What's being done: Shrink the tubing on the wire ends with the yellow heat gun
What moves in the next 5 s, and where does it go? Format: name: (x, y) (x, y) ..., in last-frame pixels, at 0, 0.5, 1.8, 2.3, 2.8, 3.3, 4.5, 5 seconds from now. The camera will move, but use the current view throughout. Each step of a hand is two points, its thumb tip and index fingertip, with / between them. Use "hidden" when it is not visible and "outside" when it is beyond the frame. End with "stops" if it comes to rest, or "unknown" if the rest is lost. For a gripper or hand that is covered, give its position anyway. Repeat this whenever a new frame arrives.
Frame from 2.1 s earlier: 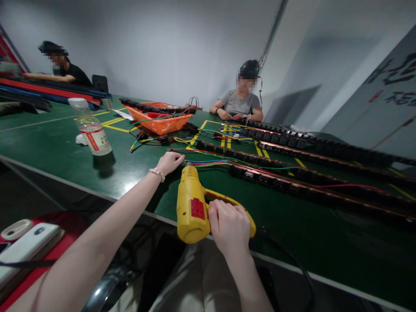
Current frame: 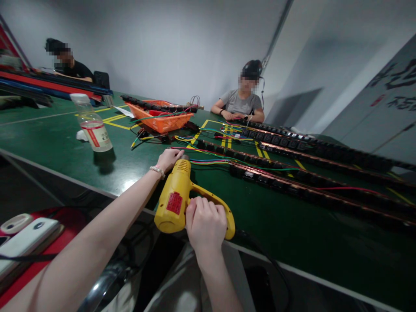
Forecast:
yellow heat gun: (181, 199) (197, 203) (233, 202) (199, 202) (182, 202) (194, 204) (225, 202) (189, 203)
right hand: (193, 201)/(193, 208) (212, 200)/(211, 210) (246, 205)/(244, 210) (213, 207)/(211, 215) (194, 204)/(194, 213) (208, 202)/(207, 212) (240, 207)/(238, 213) (203, 207)/(201, 215)

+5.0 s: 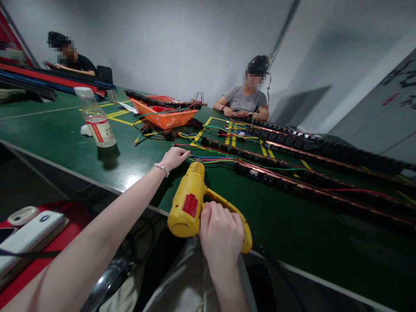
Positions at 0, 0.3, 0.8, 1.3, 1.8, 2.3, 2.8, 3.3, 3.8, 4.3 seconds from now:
yellow heat gun: (194, 201) (186, 202) (216, 202) (241, 199) (238, 199) (209, 203) (208, 203) (207, 201) (207, 191) (234, 194)
left hand: (190, 152)/(183, 161) (190, 152)/(182, 161) (190, 152)/(182, 161) (191, 153)/(182, 162) (191, 153)/(183, 162) (192, 156)/(187, 160) (196, 160)/(196, 158) (197, 155)/(197, 155) (197, 155)/(196, 156) (197, 153)/(196, 158)
right hand: (208, 206)/(206, 213) (201, 203)/(201, 212) (231, 202)/(227, 208) (255, 203)/(254, 208) (253, 204)/(250, 208) (224, 206)/(221, 212) (223, 205)/(221, 212) (223, 203)/(220, 208) (221, 193)/(219, 197) (248, 197)/(244, 201)

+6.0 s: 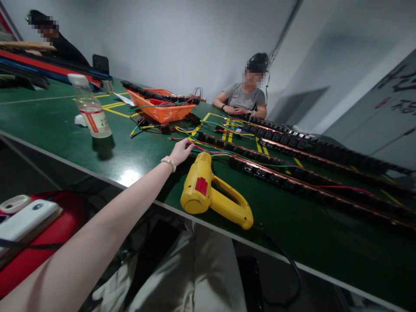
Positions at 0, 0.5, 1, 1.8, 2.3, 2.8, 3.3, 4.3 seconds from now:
yellow heat gun: (206, 189) (206, 189) (206, 189) (202, 186) (200, 184) (226, 187) (229, 188) (211, 184)

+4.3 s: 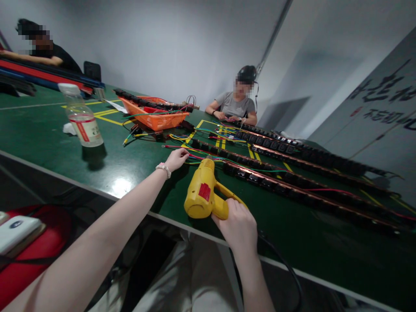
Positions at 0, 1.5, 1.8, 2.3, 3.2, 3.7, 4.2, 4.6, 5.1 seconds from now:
yellow heat gun: (206, 192) (215, 191) (220, 191) (197, 197) (210, 195) (210, 194) (183, 192) (191, 193) (216, 193)
right hand: (216, 211)/(225, 210) (222, 211)/(235, 210) (228, 212)/(239, 211) (209, 218)/(218, 213) (220, 215)/(229, 209) (220, 215)/(230, 211) (194, 212)/(205, 207) (202, 212)/(212, 207) (225, 214)/(235, 210)

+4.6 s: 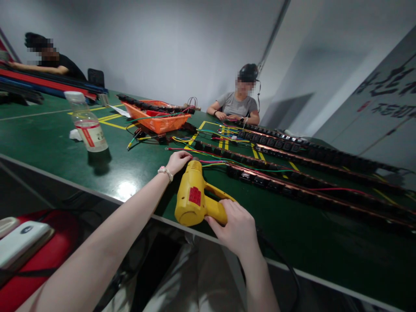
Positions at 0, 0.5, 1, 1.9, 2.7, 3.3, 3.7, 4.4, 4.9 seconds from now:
yellow heat gun: (196, 196) (221, 196) (203, 196) (220, 194) (193, 196) (205, 196) (224, 195) (200, 196) (195, 195)
right hand: (208, 215)/(218, 210) (232, 217)/(242, 212) (215, 218)/(225, 213) (230, 216)/(240, 210) (206, 217)/(215, 212) (218, 215)/(225, 209) (236, 217)/(243, 211) (209, 217)/(220, 212) (205, 216)/(216, 210)

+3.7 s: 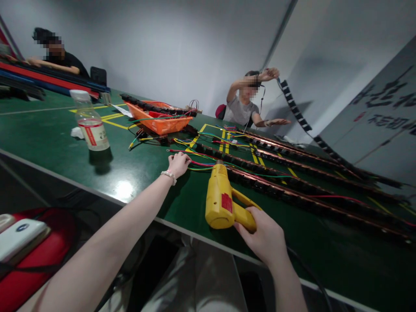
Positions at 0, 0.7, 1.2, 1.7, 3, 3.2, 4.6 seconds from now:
yellow heat gun: (225, 199) (201, 199) (196, 198) (226, 202) (201, 201) (207, 203) (195, 199)
right hand: (236, 222)/(244, 215) (210, 220)/(221, 216) (206, 219)/(217, 214) (234, 224)/(245, 219) (211, 222)/(221, 214) (217, 223)/(226, 216) (205, 221)/(216, 216)

